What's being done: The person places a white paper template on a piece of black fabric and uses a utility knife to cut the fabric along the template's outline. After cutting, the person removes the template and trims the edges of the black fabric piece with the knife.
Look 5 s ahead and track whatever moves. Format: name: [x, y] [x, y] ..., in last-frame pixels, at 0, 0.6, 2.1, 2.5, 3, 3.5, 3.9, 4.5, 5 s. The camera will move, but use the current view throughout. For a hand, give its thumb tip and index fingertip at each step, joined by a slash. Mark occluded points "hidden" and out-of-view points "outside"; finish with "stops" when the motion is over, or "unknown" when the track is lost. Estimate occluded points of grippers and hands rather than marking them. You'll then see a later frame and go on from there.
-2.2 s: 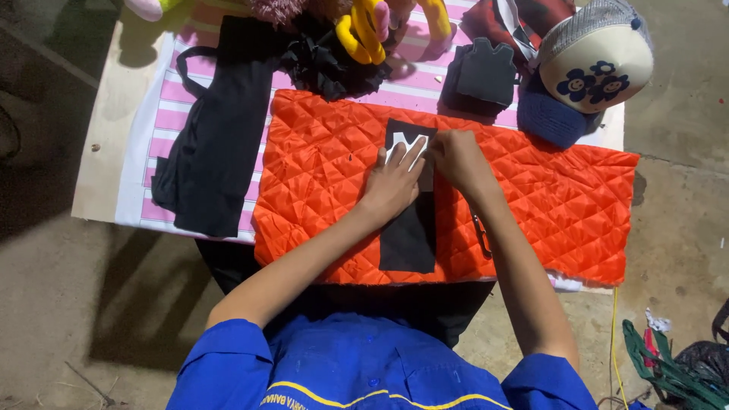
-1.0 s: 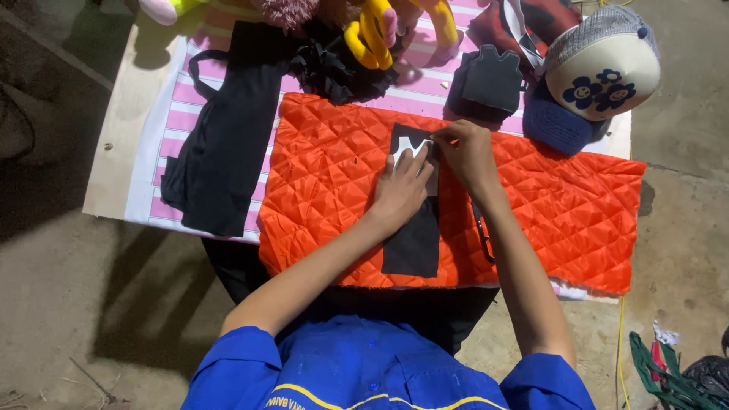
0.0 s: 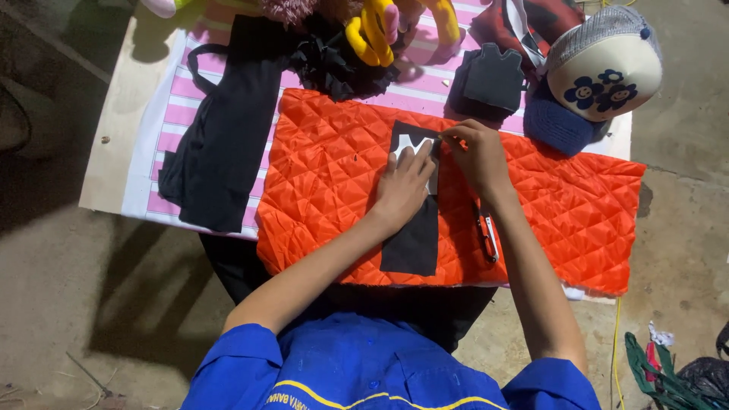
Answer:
left hand: [421, 181]/[427, 161] [423, 184]/[424, 170] [423, 185]/[425, 165] [422, 187]/[413, 182] [420, 182]/[431, 160] [426, 187]/[430, 158] [427, 186]/[428, 162] [424, 187]/[434, 157] [423, 188]/[426, 173]
right hand: [447, 140]/[442, 136] [433, 143]/[429, 139] [423, 141]/[421, 146] [421, 154]/[426, 153] [429, 141]/[425, 135] [422, 144]/[414, 144] [417, 145]/[412, 141] [410, 132]/[403, 129] [402, 135]/[394, 131]

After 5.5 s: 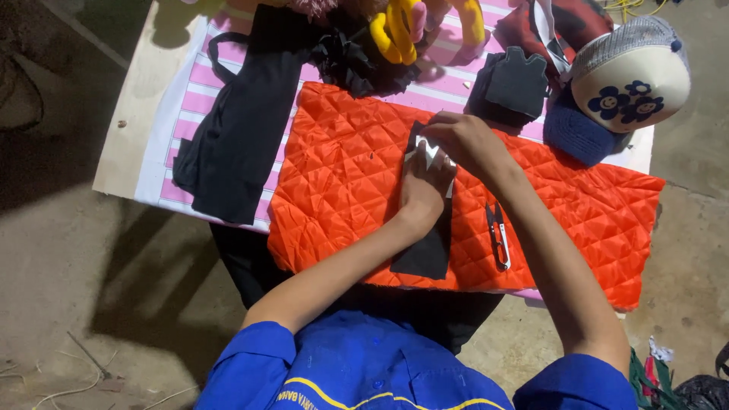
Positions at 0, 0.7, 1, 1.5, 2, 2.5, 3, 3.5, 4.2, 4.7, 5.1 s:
left hand: [437, 188]/[451, 164] [439, 185]/[444, 168] [437, 188]/[446, 172] [425, 190]/[425, 203] [425, 189]/[422, 203] [425, 189]/[425, 204] [430, 186]/[426, 196] [428, 176]/[431, 167] [436, 178]/[440, 160] [441, 173]/[444, 163] [439, 156]/[436, 149]
right hand: [428, 139]/[429, 146] [411, 149]/[412, 158] [417, 151]/[423, 153] [423, 136]/[424, 143] [425, 134]/[415, 131] [427, 136]/[422, 141] [424, 140]/[416, 132] [452, 165]/[444, 159] [408, 194]/[403, 190] [464, 205]/[456, 200] [414, 227]/[409, 223]

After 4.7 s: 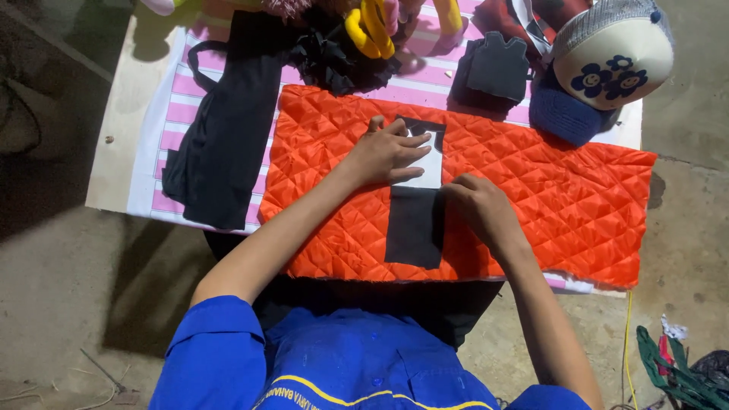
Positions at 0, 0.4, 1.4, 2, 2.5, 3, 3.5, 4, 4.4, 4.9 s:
left hand: [426, 164]/[429, 154] [423, 147]/[419, 140] [425, 163]/[426, 156] [424, 165]/[418, 154] [425, 168]/[422, 153] [422, 164]/[424, 149] [422, 175]/[422, 149] [415, 204]/[428, 153] [418, 215]/[428, 152] [394, 200]/[429, 151]
right hand: [452, 194]/[444, 190] [404, 220]/[399, 217] [389, 218]/[387, 212] [391, 187]/[391, 182] [407, 190]/[404, 188] [443, 193]/[436, 190] [450, 203]/[447, 196] [416, 227]/[412, 223] [434, 220]/[431, 218] [408, 188]/[405, 190]

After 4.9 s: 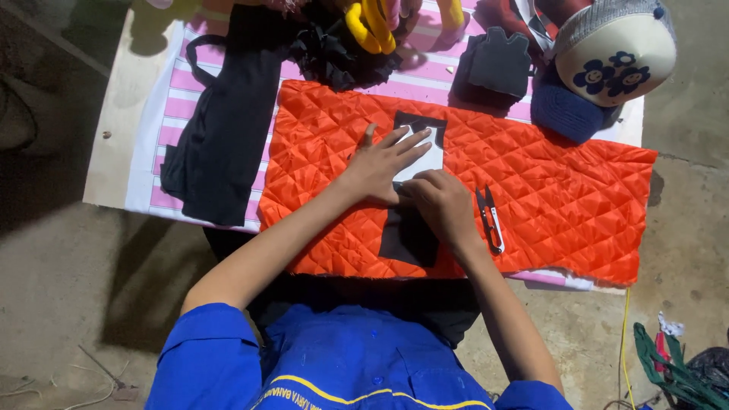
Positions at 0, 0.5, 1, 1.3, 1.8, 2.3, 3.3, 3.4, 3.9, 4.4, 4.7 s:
white paper vest template: [420, 157] [420, 157] [420, 157] [420, 157] [424, 139] [480, 190] [493, 181] stops
black and silver thread snips: [490, 220] [490, 220] hidden hidden hidden [524, 205] [450, 164] [452, 165] [457, 167] stops
left hand: [395, 197]/[431, 148] [392, 190]/[430, 146] [420, 213]/[432, 150] [418, 183]/[423, 144] [421, 147]/[427, 131] [480, 234]/[476, 201] [406, 155]/[410, 129] [411, 158]/[415, 135] [419, 168]/[426, 146] [417, 167]/[420, 141] [411, 162]/[414, 147]
right hand: [410, 185]/[406, 187] [404, 187]/[403, 186] [448, 182]/[443, 178] [477, 175]/[484, 159] [489, 191]/[490, 189] [496, 195]/[507, 187] [427, 158]/[427, 152] [427, 158]/[427, 151] [422, 167]/[434, 153] [422, 165]/[427, 157] [419, 174]/[429, 160]

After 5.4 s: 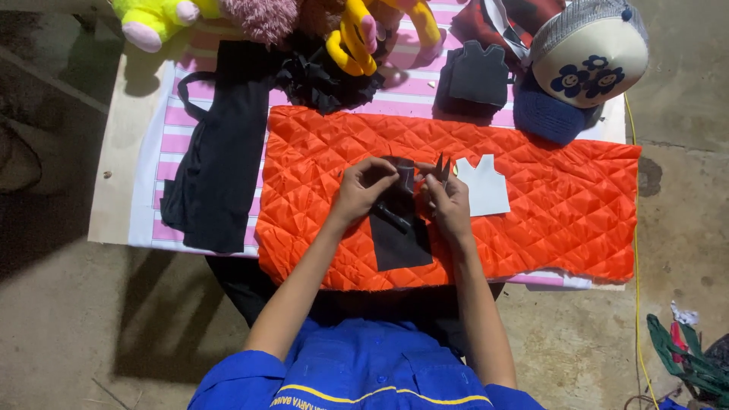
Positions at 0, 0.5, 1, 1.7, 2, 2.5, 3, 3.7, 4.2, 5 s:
black rectangular fabric strip: [396, 213] [394, 210] [395, 207] [396, 204] [398, 212] [393, 190] stops
black and silver thread snips: [442, 177] [420, 186] [415, 193] [433, 190] [437, 179] [438, 166] [431, 176] [443, 164] [445, 173] [416, 191]
left hand: [398, 178]/[397, 167] [399, 178]/[389, 147] [397, 174]/[389, 144] [399, 181]/[392, 139] [396, 184]/[374, 129] [388, 173]/[380, 133] [400, 181]/[391, 138] [396, 183]/[392, 139] [390, 174]/[391, 155] [399, 180]/[391, 156]
right hand: [427, 171]/[416, 173] [423, 179]/[414, 208] [413, 189]/[421, 220] [415, 183]/[419, 202] [409, 174]/[418, 190] [425, 166]/[427, 187] [411, 170]/[405, 182] [405, 177]/[417, 169] [422, 174]/[418, 174] [425, 194]/[412, 201]

